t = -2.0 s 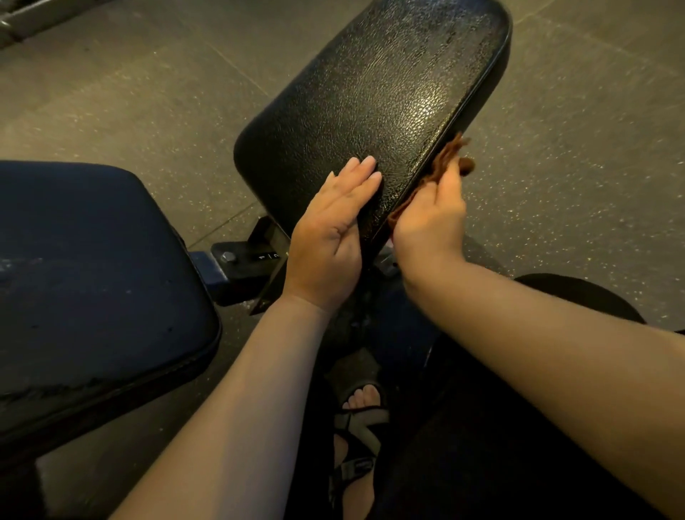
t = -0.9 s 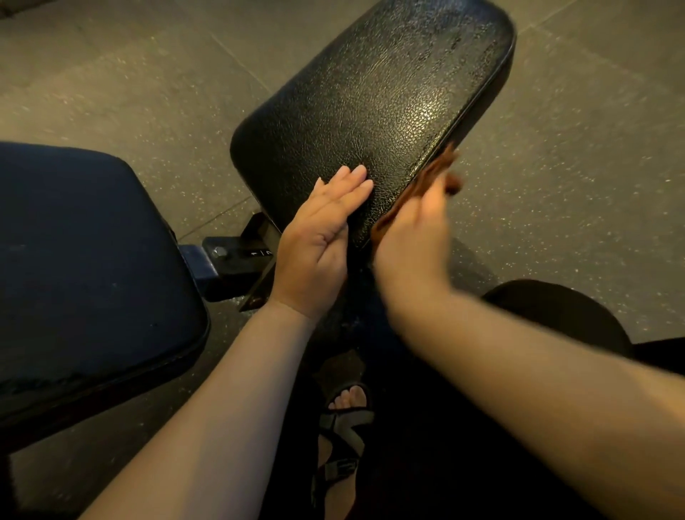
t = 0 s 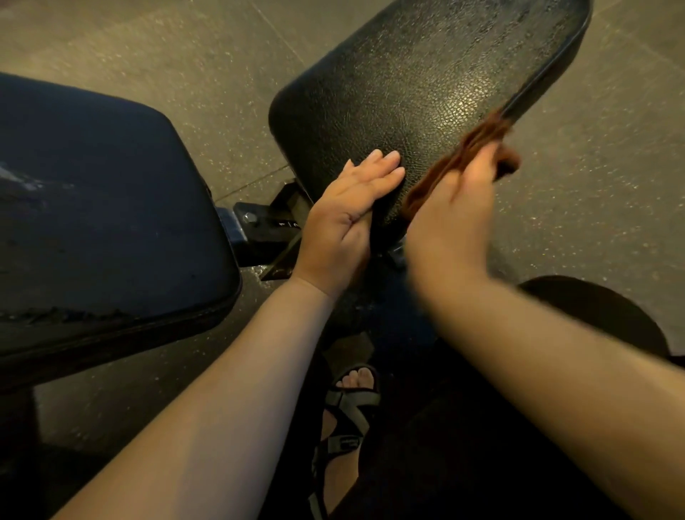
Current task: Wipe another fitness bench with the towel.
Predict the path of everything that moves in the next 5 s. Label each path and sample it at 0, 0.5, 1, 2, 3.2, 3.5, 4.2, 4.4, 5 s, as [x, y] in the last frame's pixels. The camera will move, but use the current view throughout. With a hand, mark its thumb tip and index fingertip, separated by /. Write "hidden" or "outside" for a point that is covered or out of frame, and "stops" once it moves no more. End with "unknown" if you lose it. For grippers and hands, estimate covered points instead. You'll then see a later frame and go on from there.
small reddish-brown towel: [464, 159] [511, 113] [507, 108] [466, 126] [511, 97] [579, 21] [563, 32] [559, 40] [580, 62]
left hand: [367, 205]/[392, 179] [365, 205]/[395, 174] [368, 210]/[398, 171] [370, 213]/[400, 167] [488, 146]/[515, 75] [592, 32]/[605, 1] [563, 51]/[565, 8] [549, 64]/[552, 30] [558, 52]/[567, 32]
right hand: [440, 180]/[479, 145] [504, 129]/[527, 98] [483, 130]/[535, 89] [423, 183]/[442, 112] [579, 78]/[584, 45] [605, 62]/[624, 34] [565, 93]/[564, 70] [549, 100]/[555, 64] [550, 86]/[602, 42]

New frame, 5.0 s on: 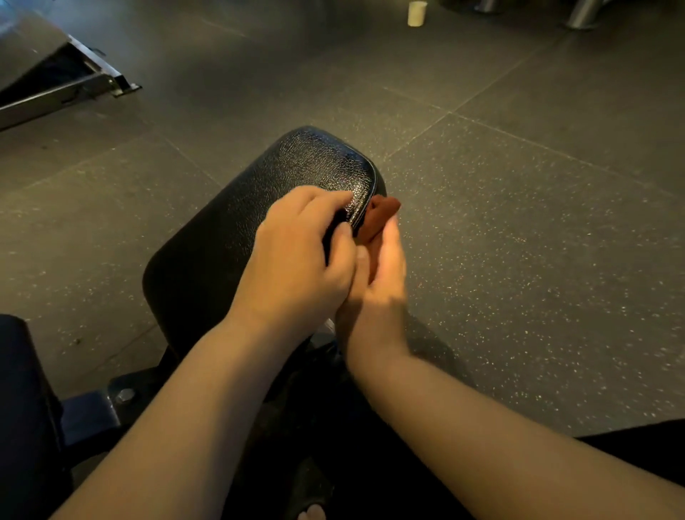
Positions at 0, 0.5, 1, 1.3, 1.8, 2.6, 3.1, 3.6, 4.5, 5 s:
small reddish-brown towel: [374, 222] [356, 238] [359, 239] [388, 200] [375, 205] [305, 338] [302, 357] [281, 379] [336, 198] [293, 219]
left hand: [345, 225]/[354, 203] [326, 241]/[341, 204] [317, 243]/[337, 206] [313, 251]/[333, 215] [293, 292]/[306, 253] [251, 333]/[274, 300] [216, 371]/[234, 333] [215, 385]/[230, 339] [221, 375]/[230, 324] [225, 340]/[223, 300]
right hand: [354, 245]/[387, 202] [347, 253]/[380, 218] [341, 264]/[370, 226] [386, 216]/[407, 193] [377, 229]/[405, 197] [287, 370]/[306, 322] [278, 378]/[301, 342] [266, 358]/[268, 347] [335, 224]/[350, 175] [272, 254]/[251, 207]

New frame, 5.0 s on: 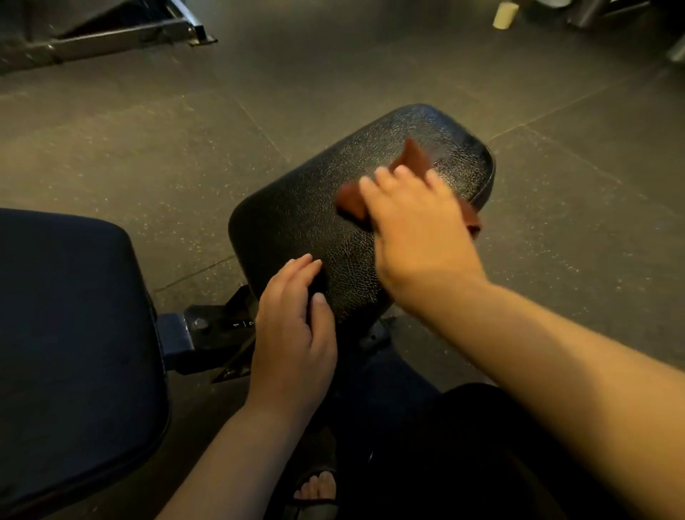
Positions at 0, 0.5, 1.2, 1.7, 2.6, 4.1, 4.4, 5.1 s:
small reddish-brown towel: [405, 191] [347, 225] [431, 145] [488, 136] [288, 293] [260, 224] [252, 201] [245, 232]
left hand: [319, 292]/[320, 255] [349, 248]/[348, 203] [433, 145]/[423, 123] [483, 126]/[490, 138] [308, 310]/[277, 275] [283, 233]/[255, 211] [280, 205]/[250, 192] [259, 273]/[259, 227]
right hand: [377, 221]/[363, 172] [352, 251]/[338, 195] [493, 199]/[498, 157] [498, 196]/[495, 164] [365, 240]/[357, 199] [310, 233]/[294, 209] [307, 240]/[282, 202] [275, 238]/[289, 220]

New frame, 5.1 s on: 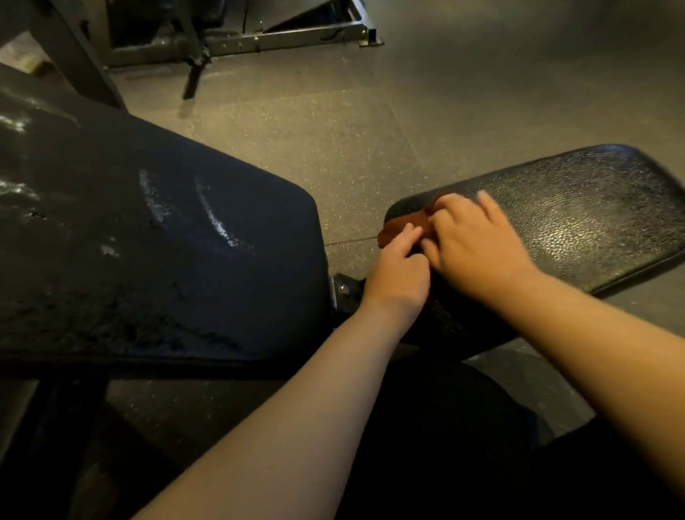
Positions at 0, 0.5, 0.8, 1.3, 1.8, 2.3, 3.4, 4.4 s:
small reddish-brown towel: [409, 227] [378, 239] [255, 248] [254, 262] [223, 267] [213, 265] [162, 242] [200, 202]
left hand: [418, 265]/[422, 227] [324, 315]/[332, 272] [299, 355]/[311, 318] [238, 341]/[250, 325] [188, 327]/[202, 313] [92, 318]/[109, 298] [157, 252]/[181, 222] [149, 254]/[169, 238]
right hand: [433, 239]/[444, 227] [383, 241]/[391, 248] [273, 258]/[274, 228] [265, 285]/[260, 261] [244, 285]/[243, 254] [224, 286]/[223, 256] [181, 271]/[172, 228] [222, 221]/[216, 186]

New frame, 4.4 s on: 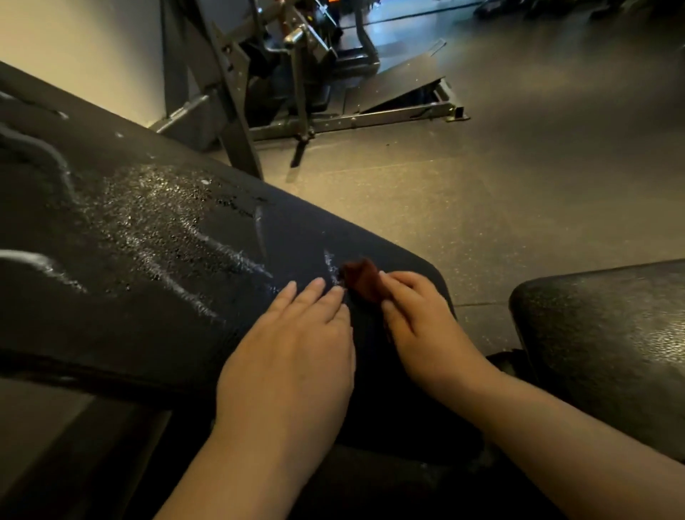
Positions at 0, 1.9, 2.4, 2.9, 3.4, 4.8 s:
small reddish-brown towel: [365, 280] [346, 252] [360, 266] [366, 272] [370, 265] [359, 249]
left hand: [346, 329]/[348, 312] [349, 339]/[346, 319] [351, 319]/[339, 265] [356, 326]/[341, 270] [367, 321]/[359, 264] [373, 321]/[361, 267]
right hand: [384, 298]/[377, 266] [368, 268]/[359, 247] [381, 286]/[378, 257] [387, 284]/[377, 256] [384, 270]/[384, 231] [374, 263]/[360, 238]

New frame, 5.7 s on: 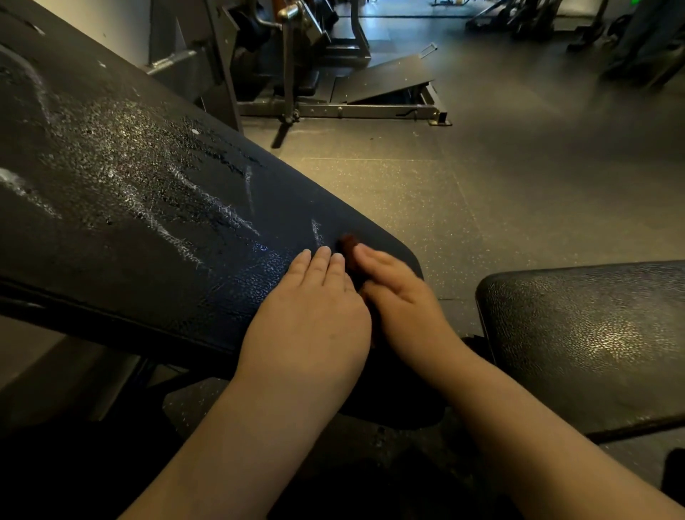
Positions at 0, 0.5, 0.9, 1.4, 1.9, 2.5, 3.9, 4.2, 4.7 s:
small reddish-brown towel: [350, 250] [339, 234] [333, 233] [342, 206] [330, 191] [301, 223] [320, 256] [342, 273] [345, 273]
left hand: [363, 297]/[356, 241] [361, 293]/[358, 244] [364, 289]/[363, 242] [358, 293]/[357, 253] [343, 312]/[343, 318] [326, 306]/[328, 311] [383, 316]/[350, 266] [348, 334]/[342, 294] [341, 284]/[341, 256]
right hand: [369, 284]/[354, 245] [358, 259]/[339, 228] [360, 261]/[338, 229] [364, 230]/[338, 211] [338, 204]/[317, 192] [328, 260]/[302, 225] [411, 248]/[357, 236] [392, 265]/[382, 243] [380, 288]/[375, 248]

